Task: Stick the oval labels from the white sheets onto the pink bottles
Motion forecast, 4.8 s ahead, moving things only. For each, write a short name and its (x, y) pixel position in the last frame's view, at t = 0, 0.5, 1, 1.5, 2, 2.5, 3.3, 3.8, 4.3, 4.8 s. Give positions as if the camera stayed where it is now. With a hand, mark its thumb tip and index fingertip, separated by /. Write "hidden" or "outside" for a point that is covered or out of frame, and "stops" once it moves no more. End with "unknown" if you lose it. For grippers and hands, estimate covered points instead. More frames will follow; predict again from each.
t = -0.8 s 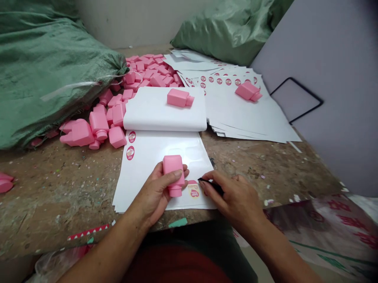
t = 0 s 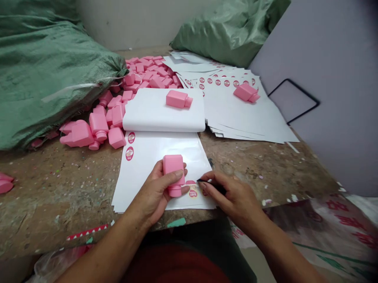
pink bottle: (174, 175) (180, 176) (176, 174) (170, 172) (167, 203) (164, 204) (166, 208) (157, 219) hidden hidden
black label-peeling tool: (215, 186) (212, 186) (216, 188) (244, 214) (189, 194) (185, 192) (198, 187) (192, 190) (230, 180) (230, 187)
pink and cream label: hidden hidden (204, 189) (216, 219) (172, 206) (168, 202) (167, 203) (158, 213) hidden hidden
left hand: (184, 169)/(180, 160) (191, 171)/(185, 163) (182, 169)/(181, 161) (174, 165)/(175, 159) (150, 177)/(169, 174) (147, 174)/(170, 174) (179, 214)/(171, 180) (172, 235)/(161, 182) unknown
right hand: (204, 183)/(201, 183) (202, 181)/(201, 184) (204, 183)/(198, 179) (222, 220)/(220, 219) (175, 192)/(180, 186) (171, 190)/(174, 184) (180, 186)/(184, 186) (174, 191)/(172, 186) (231, 181)/(221, 178) (222, 181)/(216, 185)

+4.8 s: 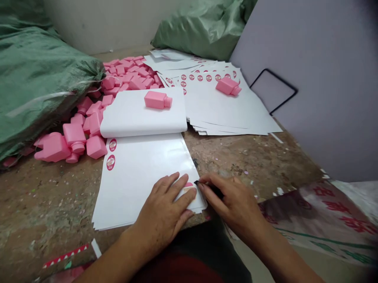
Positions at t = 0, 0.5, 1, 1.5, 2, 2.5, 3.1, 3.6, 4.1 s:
pink bottle: (96, 147) (96, 147) (96, 147) (96, 147) (96, 147) (97, 142) (126, 206) (114, 202) (133, 221)
black label-peeling tool: (211, 188) (209, 187) (212, 187) (211, 214) hidden hidden (151, 214) (160, 208) (150, 212)
pink and cream label: (190, 188) (190, 188) (190, 188) hidden hidden hidden (143, 224) (149, 214) (141, 216)
left hand: (189, 212)/(194, 191) (189, 210)/(195, 190) (190, 211)/(195, 191) (188, 210)/(190, 177) (129, 171)/(127, 158) (100, 144)/(92, 141) (107, 211)/(125, 195) (100, 207)/(114, 181) (102, 202)/(129, 189)
right hand: (203, 183)/(199, 187) (202, 181)/(199, 187) (202, 182)/(198, 184) (205, 219)/(191, 203) unknown

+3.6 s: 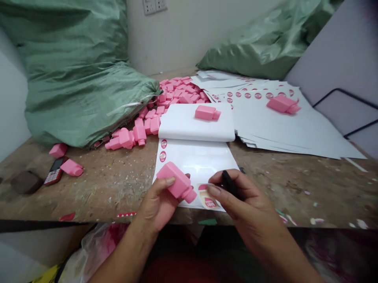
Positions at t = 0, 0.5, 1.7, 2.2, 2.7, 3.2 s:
pink bottle: (176, 182) (194, 198) (194, 198) (193, 198) (190, 199) (188, 204)
black label-peeling tool: (231, 186) (222, 187) (218, 186) (216, 187) (231, 184) (220, 188)
pink and cream label: (208, 197) (200, 196) (196, 194) (196, 196) (191, 195) (188, 199)
left hand: (177, 178)/(176, 166) (179, 175)/(192, 174) (177, 175)/(191, 173) (181, 176)/(191, 174) (204, 200)/(190, 175) (204, 217)/(189, 178)
right hand: (208, 185)/(212, 182) (203, 186)/(204, 187) (199, 186)/(202, 186) (199, 185)/(201, 187) (209, 181)/(210, 180) (200, 186)/(197, 185)

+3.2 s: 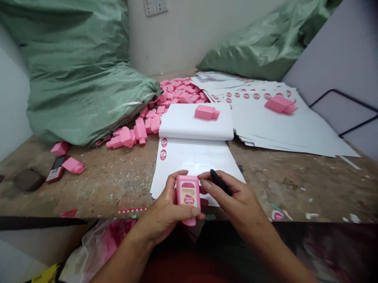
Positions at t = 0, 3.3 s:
black label-peeling tool: (220, 182) (259, 185)
left hand: (204, 210)/(190, 174) (160, 169)/(161, 178)
right hand: (200, 181)/(197, 181) (240, 183)/(240, 187)

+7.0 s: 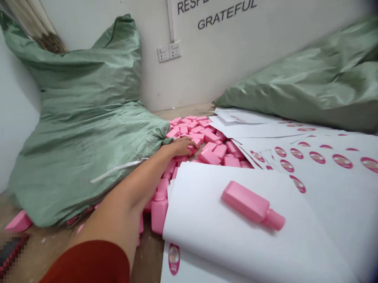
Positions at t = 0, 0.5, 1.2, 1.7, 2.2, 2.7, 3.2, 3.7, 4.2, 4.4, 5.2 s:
pink bottle: hidden (154, 208) (136, 280) stops
left hand: (195, 152)/(196, 147) (153, 199)/(155, 192) outside unknown

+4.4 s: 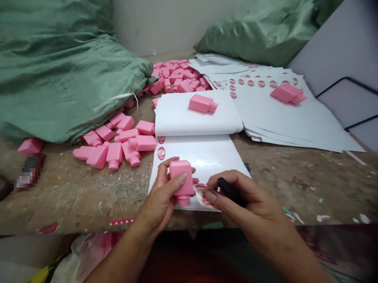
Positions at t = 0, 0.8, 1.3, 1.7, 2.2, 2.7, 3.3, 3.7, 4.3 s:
pink bottle: (182, 182) (191, 193) (189, 194) (194, 200) (116, 256) hidden hidden hidden hidden
pink bottle: (131, 153) (131, 153) (131, 153) (131, 153) (131, 153) (131, 146) (158, 169) stops
black label-peeling tool: (230, 192) (219, 190) (214, 196) (236, 192) (232, 190) (224, 183) (195, 187) (194, 187) (199, 186)
pink and cream label: (204, 196) (198, 195) (195, 193) (198, 199) (114, 274) hidden hidden hidden hidden
left hand: (185, 169)/(178, 160) (174, 169)/(190, 168) (196, 185)/(191, 171) (212, 209)/(194, 174) outside/(132, 220) (140, 151)/(136, 141) (158, 162)/(159, 156) stops
right hand: (207, 190)/(210, 194) (202, 186)/(203, 179) (204, 189)/(197, 179) (212, 187)/(208, 179) (207, 187)/(205, 186) (208, 180)/(204, 177) (189, 183)/(186, 187) (189, 182)/(187, 187) (188, 184)/(184, 182)

